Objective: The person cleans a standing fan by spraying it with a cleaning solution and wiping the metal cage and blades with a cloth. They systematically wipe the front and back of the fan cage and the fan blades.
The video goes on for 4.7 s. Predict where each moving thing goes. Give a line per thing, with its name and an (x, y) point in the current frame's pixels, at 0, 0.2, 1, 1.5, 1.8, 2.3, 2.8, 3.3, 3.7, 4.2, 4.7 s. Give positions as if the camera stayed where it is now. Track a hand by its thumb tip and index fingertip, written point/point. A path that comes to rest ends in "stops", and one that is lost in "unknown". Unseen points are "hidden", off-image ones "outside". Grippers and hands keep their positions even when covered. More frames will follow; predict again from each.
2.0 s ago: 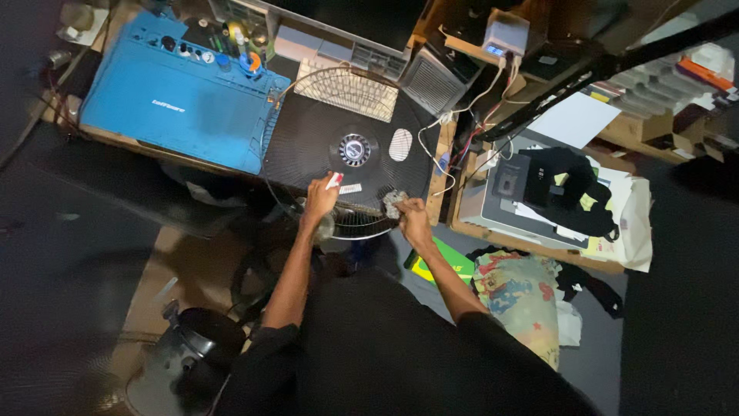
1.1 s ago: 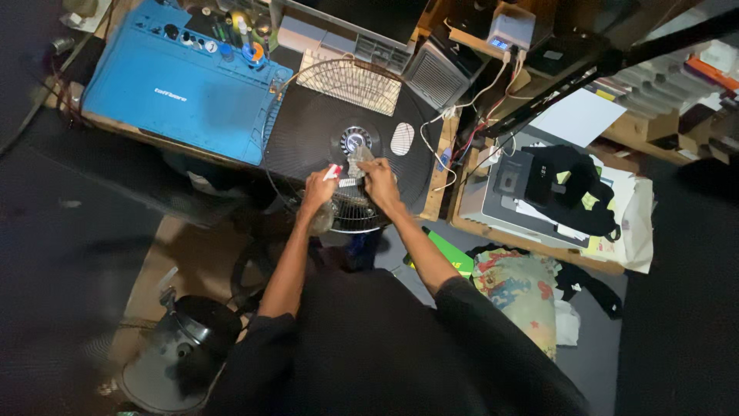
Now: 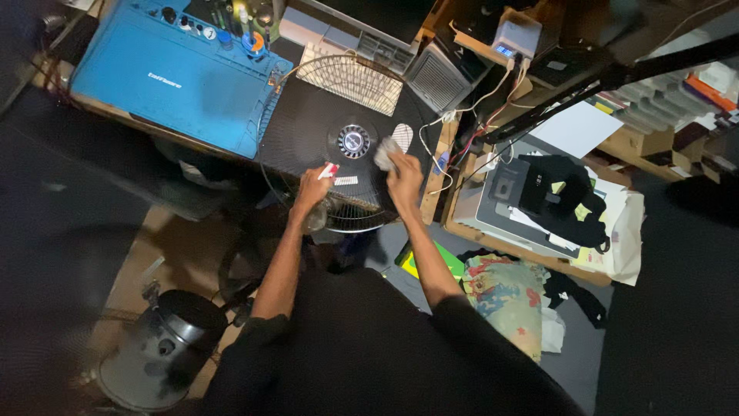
clear spray bottle with red and white trigger: (319, 202) (319, 205) (296, 207) (295, 208) (295, 208) (298, 210) (295, 207) (297, 207) (335, 219) stops
grey cleaning cloth: (387, 154) (358, 147) (332, 161) (340, 156) (336, 181) (345, 178) (353, 184) (379, 220) (376, 160) (400, 198) (393, 170)
left hand: (334, 176)/(334, 165) (336, 177)/(334, 166) (298, 175)/(304, 177) (301, 173)/(302, 172) (305, 175)/(305, 170) (309, 180)/(306, 174) (308, 176)/(303, 174) (304, 171)/(300, 174) (352, 191)/(354, 179) stops
right hand: (395, 172)/(392, 155) (366, 169)/(358, 153) (333, 181)/(336, 155) (344, 159)/(345, 162) (339, 214)/(328, 186) (352, 206)/(345, 180) (366, 201)/(363, 187) (389, 233)/(386, 224) (389, 179)/(380, 158) (403, 213)/(402, 198) (390, 193)/(380, 169)

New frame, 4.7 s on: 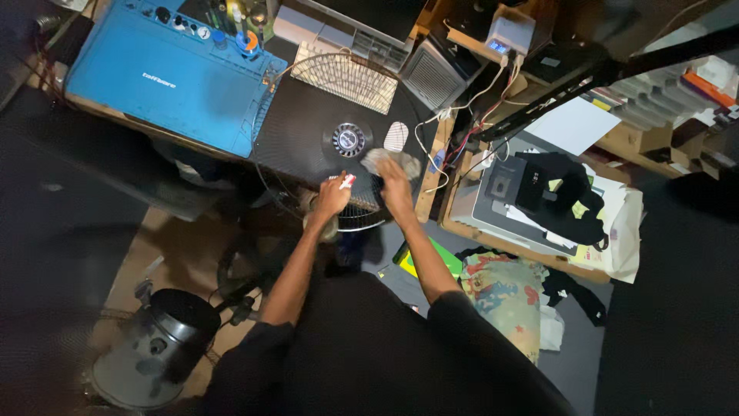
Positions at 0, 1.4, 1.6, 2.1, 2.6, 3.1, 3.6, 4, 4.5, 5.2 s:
clear spray bottle with red and white trigger: (329, 213) (323, 212) (324, 211) (324, 213) (331, 212) (339, 215) (319, 210) stops
grey cleaning cloth: (390, 162) (387, 138) (418, 151) (402, 178) (413, 165) (377, 169) (366, 107) (308, 129) (321, 131) (257, 148)
left hand: (348, 184)/(346, 167) (342, 187)/(341, 170) (343, 187)/(342, 170) (343, 188)/(343, 173) (346, 184)/(348, 176) (360, 182)/(360, 188) (343, 186)/(335, 174) (341, 184)/(336, 169) (338, 183)/(333, 163) (342, 184)/(340, 179)
right hand: (388, 185)/(378, 161) (393, 155)/(387, 139) (420, 168)/(421, 155) (399, 201)/(394, 184) (417, 176)/(415, 169) (386, 163)/(381, 153) (373, 119)/(374, 103) (327, 141)/(311, 131) (335, 141)/(322, 129) (258, 144)/(256, 139)

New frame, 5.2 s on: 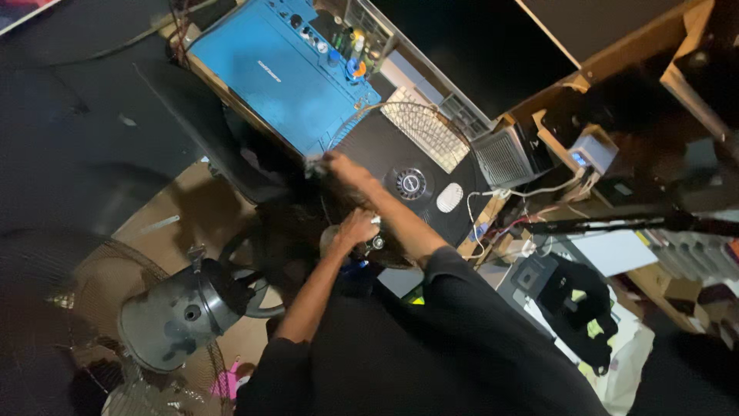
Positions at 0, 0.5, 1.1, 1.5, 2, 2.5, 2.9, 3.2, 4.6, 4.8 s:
clear spray bottle with red and white trigger: (341, 238) (341, 229) (341, 232) (339, 232) (350, 224) (374, 234) (352, 227) stops
grey cleaning cloth: (316, 165) (370, 146) (402, 162) (382, 133) (420, 162) (421, 201) (419, 178) (457, 168) (477, 191) (493, 198)
left hand: (375, 224)/(374, 219) (375, 215)/(376, 201) (373, 214)/(374, 195) (373, 216)/(375, 197) (376, 205)/(379, 195) (399, 212)/(398, 212) (391, 221)/(387, 208) (390, 223)/(388, 209) (386, 224)/(384, 210) (386, 222)/(384, 200)
right hand: (320, 162)/(319, 157) (374, 152)/(371, 152) (406, 177)/(404, 166) (382, 137)/(383, 142) (421, 169)/(420, 154) (425, 209)/(426, 193) (429, 201)/(424, 184) (460, 165)/(464, 160) (478, 197)/(482, 190) (486, 205)/(492, 199)

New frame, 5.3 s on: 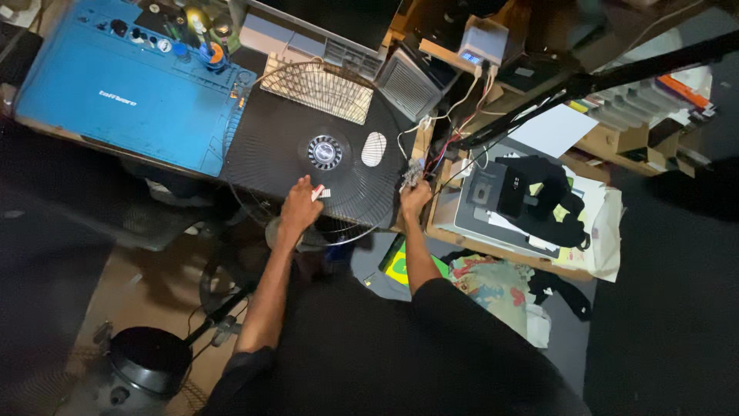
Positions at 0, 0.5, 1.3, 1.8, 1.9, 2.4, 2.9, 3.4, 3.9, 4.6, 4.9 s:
clear spray bottle with red and white trigger: (285, 226) (287, 226) (289, 226) (284, 225) (281, 224) (283, 223) (279, 226) (266, 230) (269, 243) (269, 235) (271, 236)
grey cleaning cloth: (412, 174) (387, 188) (390, 191) (366, 116) (319, 116) (253, 97) (246, 150) (246, 159) (232, 193) (283, 255) (300, 218)
left hand: (317, 201)/(310, 181) (315, 200)/(308, 180) (315, 199)/(307, 176) (311, 197)/(300, 184) (310, 193)/(298, 179) (321, 192)/(305, 186) (274, 192)/(271, 184) (246, 199)/(251, 197) (242, 220)/(246, 214) (270, 204)/(277, 198) (282, 207)/(289, 202)
right hand: (410, 180)/(417, 175) (385, 202)/(393, 191) (391, 202)/(397, 192) (369, 135)/(373, 119) (336, 132)/(328, 115) (262, 93)/(253, 89) (253, 158)/(243, 150) (260, 163)/(248, 150) (237, 201)/(233, 188) (295, 258)/(281, 250) (310, 237)/(299, 222)

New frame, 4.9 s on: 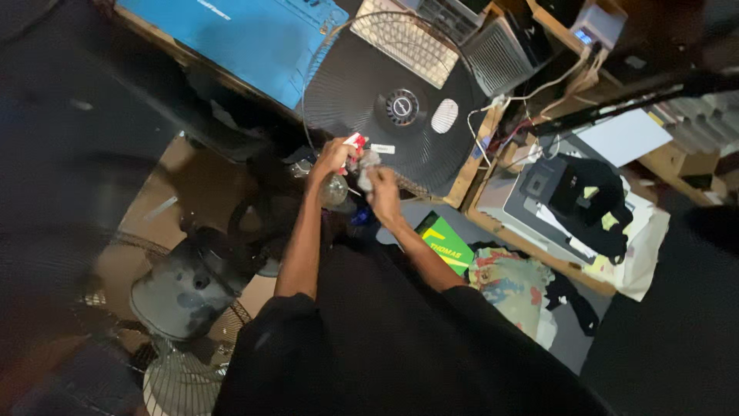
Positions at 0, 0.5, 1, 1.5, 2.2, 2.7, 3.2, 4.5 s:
clear spray bottle with red and white trigger: (336, 180) (330, 183) (327, 184) (327, 189) (372, 175) (383, 175) (366, 173) (362, 164)
grey cleaning cloth: (368, 169) (383, 175) (398, 198) (420, 215) (455, 180) (428, 151) (461, 169) (484, 135)
left hand: (354, 153)/(359, 151) (351, 154)/(351, 152) (346, 155)/(348, 151) (346, 161)/(346, 162) (386, 158)/(396, 145) (405, 156)/(407, 161) (392, 152)/(387, 149) (390, 141)/(386, 137)
right hand: (373, 189)/(367, 172) (387, 201)/(383, 181) (405, 221)/(402, 201) (421, 227)/(427, 211) (454, 189)/(462, 178) (428, 159)/(430, 147) (452, 185)/(457, 175) (480, 138)/(484, 130)

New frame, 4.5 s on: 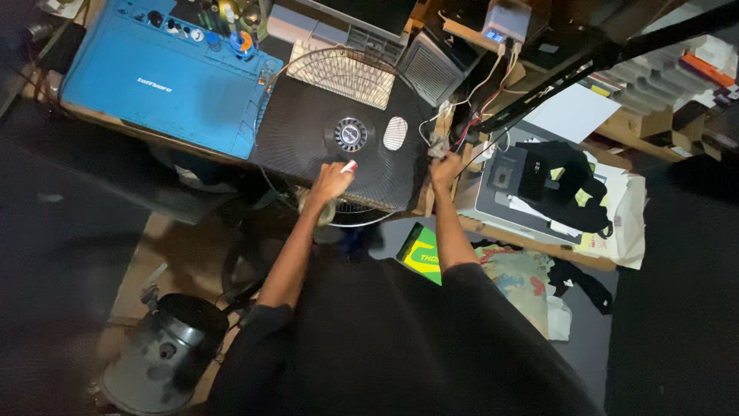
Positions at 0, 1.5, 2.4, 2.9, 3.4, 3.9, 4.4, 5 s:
clear spray bottle with red and white trigger: (328, 200) (312, 184) (313, 186) (317, 187) (314, 189) (281, 220) (291, 231) (298, 254)
grey cleaning cloth: (439, 149) (365, 117) (365, 179) (342, 129) (340, 136) (448, 180) (439, 187) (497, 189)
round black wire fan grille: (350, 135) (353, 139) (354, 142) (347, 137) (343, 139) (355, 146) (355, 146) (379, 154)
left hand: (350, 173)/(346, 169) (336, 156)/(328, 144) (335, 158)/(330, 146) (326, 156)/(327, 156) (328, 157)/(327, 154) (280, 185)/(276, 187) (285, 193)/(290, 196) (295, 219)/(305, 211)
right hand: (436, 152)/(438, 144) (376, 134)/(367, 117) (378, 204)/(366, 185) (350, 150)/(339, 132) (349, 157)/(338, 140) (443, 177)/(446, 170) (445, 180)/(437, 175) (504, 197)/(495, 187)

